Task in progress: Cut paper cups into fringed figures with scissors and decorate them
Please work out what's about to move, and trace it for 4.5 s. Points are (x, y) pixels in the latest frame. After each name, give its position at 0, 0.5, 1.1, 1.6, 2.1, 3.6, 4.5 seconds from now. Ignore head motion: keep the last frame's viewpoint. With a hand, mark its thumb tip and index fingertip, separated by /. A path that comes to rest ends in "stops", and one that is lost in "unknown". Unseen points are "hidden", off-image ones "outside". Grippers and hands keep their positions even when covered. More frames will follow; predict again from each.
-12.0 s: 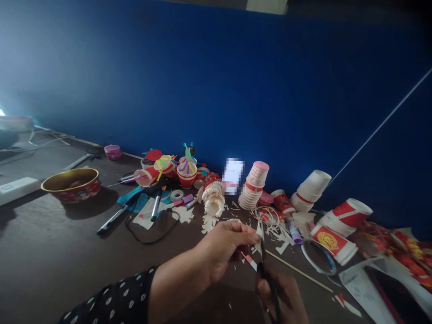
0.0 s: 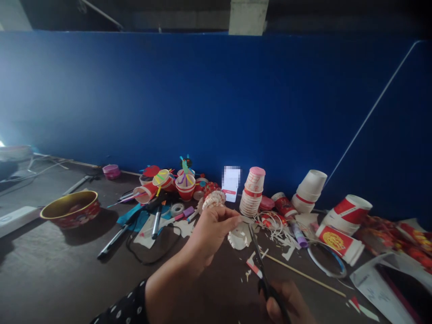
white paper cup cutout figure: (248, 221) (255, 233) (258, 233) (256, 232) (258, 238) (261, 247) (258, 250)
left hand: (245, 218)/(242, 221) (249, 234)/(246, 235) (252, 234)/(252, 247) (247, 231)/(250, 242) (250, 236)/(248, 244) (254, 242)/(251, 247) (252, 242)/(248, 247)

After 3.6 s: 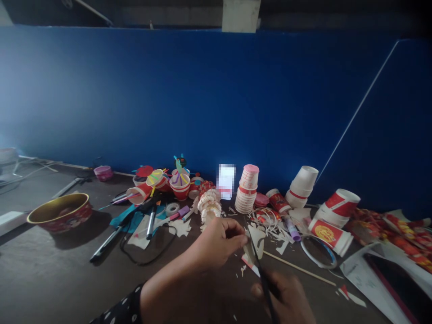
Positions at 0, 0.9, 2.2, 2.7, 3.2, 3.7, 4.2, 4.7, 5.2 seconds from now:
white paper cup cutout figure: (254, 242) (252, 245) (238, 243) (235, 239) (233, 232) (234, 231) (236, 233) (234, 232) (234, 230)
left hand: (248, 238)/(245, 243) (246, 238)/(242, 243) (241, 232)/(236, 235) (238, 226)/(234, 231) (239, 216)/(229, 228) (247, 225)/(241, 231) (248, 228)/(246, 233) (248, 228)/(243, 233) (248, 224)/(244, 230)
right hand: (251, 282)/(260, 302) (254, 282)/(268, 303) (253, 282)/(269, 305) (249, 286)/(270, 308) (249, 284)/(269, 307) (247, 284)/(263, 304) (253, 282)/(267, 305) (248, 283)/(264, 306) (254, 274)/(261, 294)

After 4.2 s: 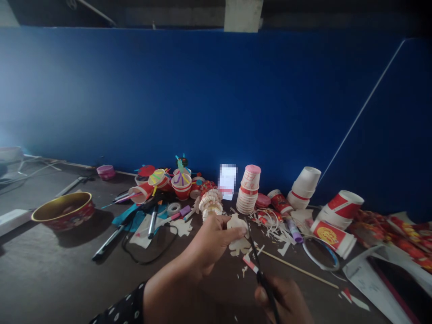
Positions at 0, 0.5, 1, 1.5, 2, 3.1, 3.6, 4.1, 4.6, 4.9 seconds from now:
black-handled scissors: (259, 269) (259, 270) (264, 265) (263, 264) (262, 267) (262, 271) (262, 271) (261, 271) (266, 260) (275, 251)
white paper cup cutout figure: (238, 234) (236, 233) (236, 231) (239, 238) (245, 252) (232, 257) (230, 256) (229, 256) (233, 250) (246, 242)
left hand: (250, 229)/(248, 234) (250, 229)/(245, 234) (250, 225)/(246, 231) (250, 225)/(244, 238) (252, 230)/(249, 239) (248, 243)/(247, 243) (246, 243)/(246, 243) (245, 243)/(244, 243) (246, 236)/(244, 236) (248, 233)/(246, 231)
right hand: (255, 284)/(269, 307) (250, 284)/(266, 307) (256, 275)/(263, 295) (259, 277)/(262, 297) (264, 286)/(263, 304) (270, 299)/(273, 311) (264, 300)/(273, 310) (261, 302)/(271, 312) (264, 278)/(264, 294) (261, 262)/(259, 259)

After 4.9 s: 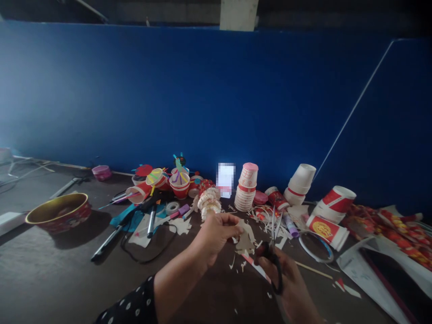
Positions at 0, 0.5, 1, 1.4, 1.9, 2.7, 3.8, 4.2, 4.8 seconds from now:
black-handled scissors: (272, 246) (276, 244) (273, 246) (269, 248) (266, 249) (247, 259) (265, 250) (263, 250) (244, 266)
white paper cup cutout figure: (244, 238) (254, 237) (252, 237) (247, 243) (243, 244) (229, 230) (245, 258) (232, 240) (233, 233)
left hand: (246, 230)/(244, 227) (244, 222)/(245, 225) (241, 237)/(239, 234) (249, 242)/(243, 249) (239, 237)/(235, 242) (222, 228)/(216, 236) (246, 250)/(242, 254) (229, 236)/(227, 240) (226, 232)/(225, 238)
right hand: (259, 257)/(257, 254) (260, 248)/(260, 254) (258, 249)/(258, 253) (254, 252)/(253, 257) (251, 255)/(254, 263) (241, 271)/(246, 293) (249, 261)/(255, 269) (252, 256)/(261, 278) (235, 280)/(247, 294)

